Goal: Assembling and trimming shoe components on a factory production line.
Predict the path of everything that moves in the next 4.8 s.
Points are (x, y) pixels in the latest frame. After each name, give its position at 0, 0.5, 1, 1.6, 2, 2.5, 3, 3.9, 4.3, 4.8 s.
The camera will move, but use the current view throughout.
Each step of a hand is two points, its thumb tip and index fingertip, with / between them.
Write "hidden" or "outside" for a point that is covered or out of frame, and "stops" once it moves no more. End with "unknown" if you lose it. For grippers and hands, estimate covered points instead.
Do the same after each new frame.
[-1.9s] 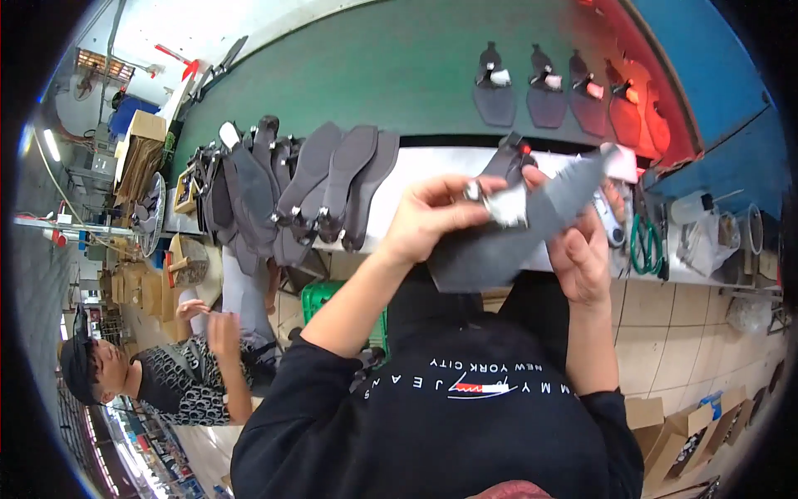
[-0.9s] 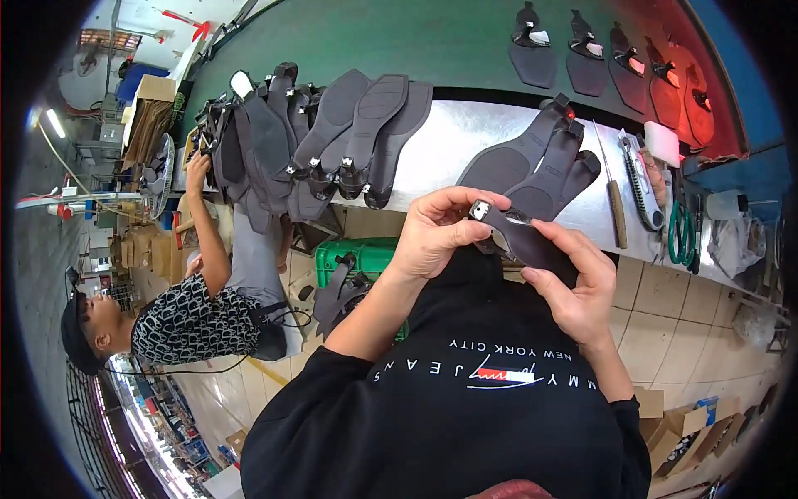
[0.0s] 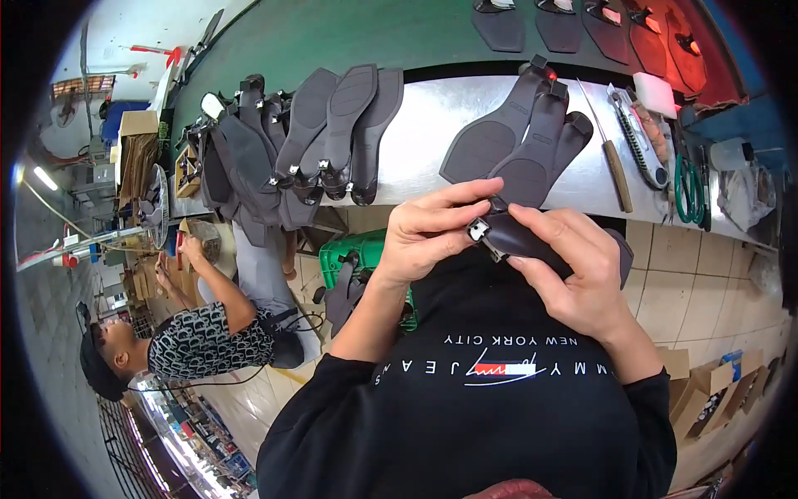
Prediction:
dark grey shoe sole: (549, 246) (558, 250) (552, 235) (561, 228) (541, 238) (545, 240) (553, 250) (501, 149) (476, 120) (518, 120)
glossy black shoe heel: (487, 235) (492, 238) (502, 217) (497, 207) (497, 204) (487, 226) (487, 243) (408, 210) (432, 205) (461, 221)
thin wooden-handled metal tool: (611, 157) (611, 157) (611, 157) (611, 157) (611, 157) (611, 157) (611, 157) (611, 157) (604, 152) (500, 205)
left hand: (473, 240)/(487, 205) (468, 242)/(487, 213) (483, 218)/(504, 191) (485, 215)/(496, 183) (485, 207)/(496, 175) (476, 203)/(496, 185) (487, 224)/(507, 222) (418, 185)/(428, 168) (424, 171)/(435, 167) (458, 175)/(472, 184)
right hand: (527, 259)/(525, 211) (527, 260)/(525, 217) (532, 239)/(529, 209) (519, 241)/(514, 224) (510, 244)/(514, 225) (518, 240)/(522, 221) (519, 242)/(535, 241) (608, 156)/(614, 128) (596, 166)/(591, 137) (511, 226)/(501, 187)

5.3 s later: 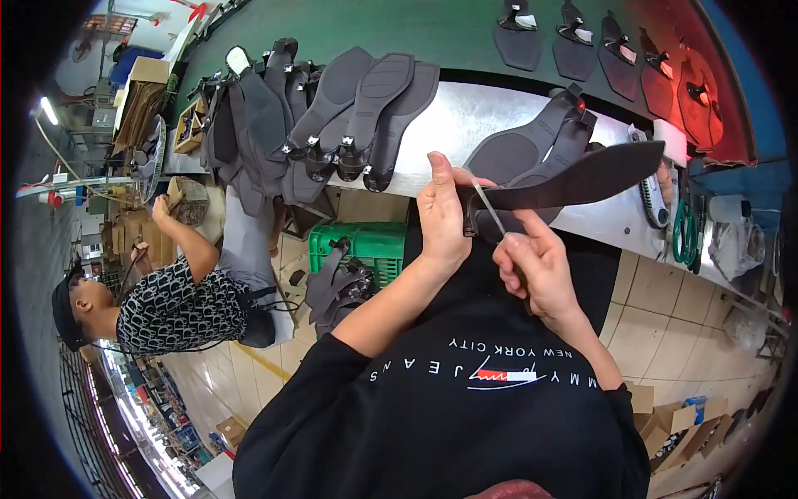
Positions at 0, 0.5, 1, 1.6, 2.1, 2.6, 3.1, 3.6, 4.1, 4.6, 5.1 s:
dark grey shoe sole: (567, 183) (569, 205) (403, 97) (458, 77) (310, 72) stops
glossy black shoe heel: (470, 212) (462, 213) (468, 214) (442, 182) (265, 116) (280, 127) stops
dark grey shoe sole: (516, 39) (516, 39) (516, 39) (516, 39) (516, 39) (516, 39) (543, 28) (603, 211) (547, 235) (545, 237) (549, 246)
glossy black shoe heel: (519, 21) (519, 21) (519, 21) (519, 21) (519, 21) (500, 15) (540, 3) (513, 195) (497, 206) (497, 208) (501, 216)
thin wooden-handled metal tool: (505, 235) (501, 236) (507, 230) (480, 248) (619, 190) (618, 178) (631, 195) stops
left hand: (427, 157)/(487, 188) (385, 164)/(480, 189) (442, 152)/(465, 182) (389, 120)/(436, 135) (289, 87)/(272, 81) (505, 19)/(488, 12) (542, 29)/(530, 15) (494, 191)/(505, 157) (488, 207)/(499, 175) (491, 213)/(502, 182) (491, 230)/(509, 196)
right hand: (511, 235)/(504, 208) (514, 241)/(505, 230) (510, 238)/(512, 237) (486, 260)/(486, 261) (619, 197)/(612, 195) (616, 190)/(624, 163) (644, 201)/(649, 177) (587, 228)/(618, 205) (543, 262)/(559, 210) stops

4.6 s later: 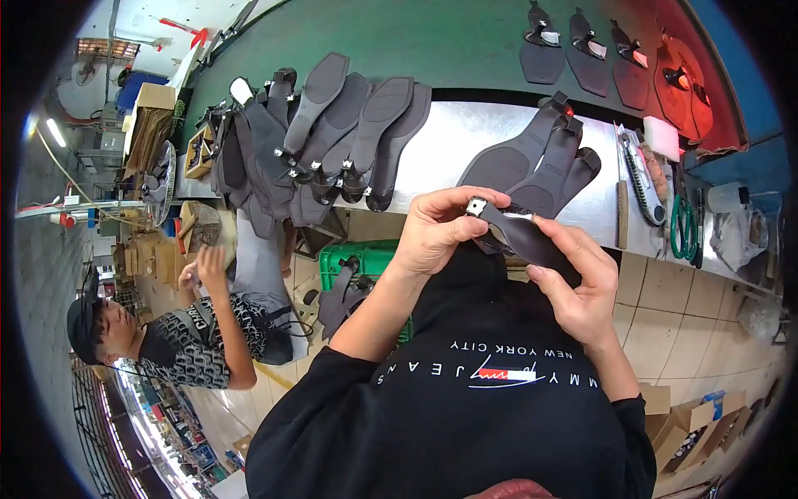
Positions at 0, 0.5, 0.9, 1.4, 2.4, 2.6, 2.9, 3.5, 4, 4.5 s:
dark grey shoe sole: (539, 246) (544, 254) (549, 261) (546, 260) (536, 264) (538, 263) (547, 256) (554, 269) (528, 260) (529, 174)
glossy black shoe heel: (487, 222) (492, 230) (497, 240) (508, 235) (506, 227) (505, 226) (500, 230) (497, 265) (473, 260) (446, 228)
left hand: (482, 227)/(492, 197) (484, 243)/(499, 210) (483, 245)/(504, 215) (491, 240)/(512, 213) (497, 218)/(507, 200) (497, 218)/(506, 202) (484, 198)/(503, 191) (505, 253)/(518, 243) (480, 219)/(488, 233) (429, 186)/(460, 196)
right hand: (536, 272)/(542, 224) (538, 271)/(541, 225) (534, 274)/(539, 232) (533, 269)/(535, 228) (519, 277)/(519, 253) (513, 273)/(519, 252) (521, 262)/(526, 244) (529, 262)/(544, 262) (549, 227)/(552, 220) (637, 188)/(642, 159)

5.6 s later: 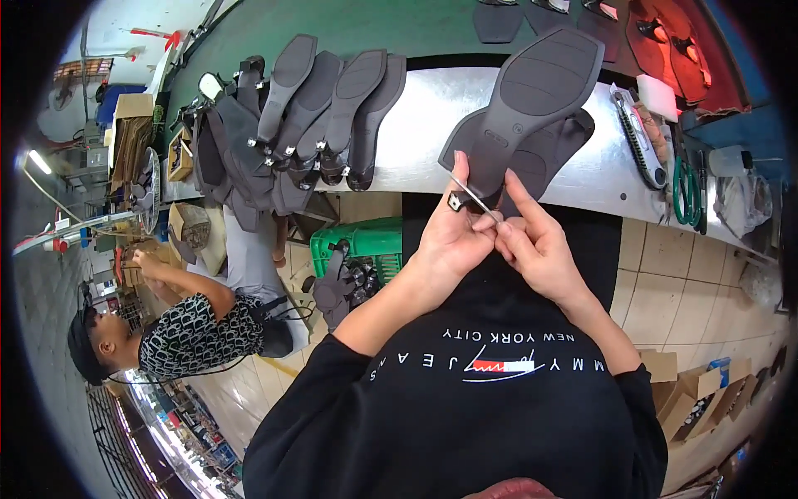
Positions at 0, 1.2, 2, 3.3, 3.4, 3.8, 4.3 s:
dark grey shoe sole: (526, 106) (551, 186) (432, 93) (410, 104) (408, 106) (299, 82) (318, 77)
glossy black shoe heel: (465, 202) (447, 209) (466, 207) (513, 182) (511, 180) (306, 140) (311, 124)
thin wooden-handled metal tool: (499, 221) (490, 220) (487, 222) (520, 208) (520, 202) (597, 185) (624, 131)
left hand: (452, 157)/(477, 164) (374, 158)/(463, 182) (438, 145)/(454, 176) (500, 194)/(481, 134) (493, 193)/(474, 134) (284, 124)/(298, 116) outside
right hand: (504, 229)/(502, 177) (502, 224)/(496, 222) (496, 229)/(501, 230) (520, 199)/(502, 170) (520, 193)/(498, 171) (606, 155)/(582, 125) (621, 134)/(615, 114)

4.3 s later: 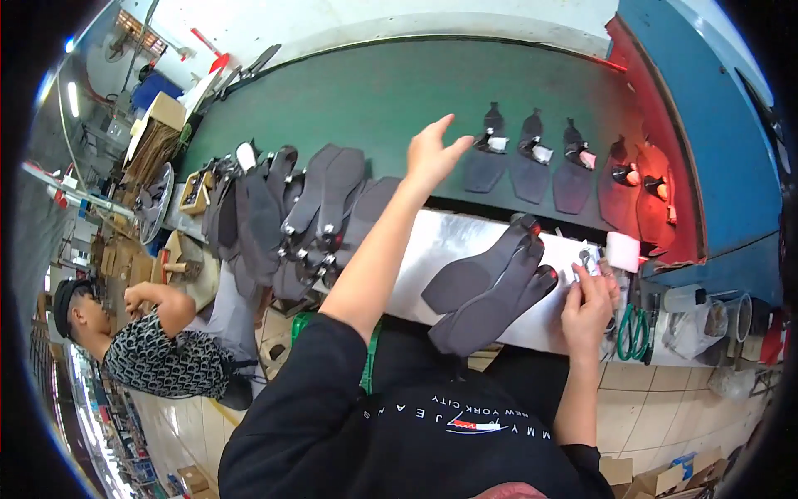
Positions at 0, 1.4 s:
dark grey shoe sole: (486, 160) (527, 356)
glossy black shoe heel: (493, 142) (452, 323)
thin wooden-handled metal tool: (583, 284) (565, 331)
left hand: (471, 142)/(451, 118) (438, 322)/(445, 294)
right hand: (582, 285)/(580, 268) (537, 357)/(523, 352)

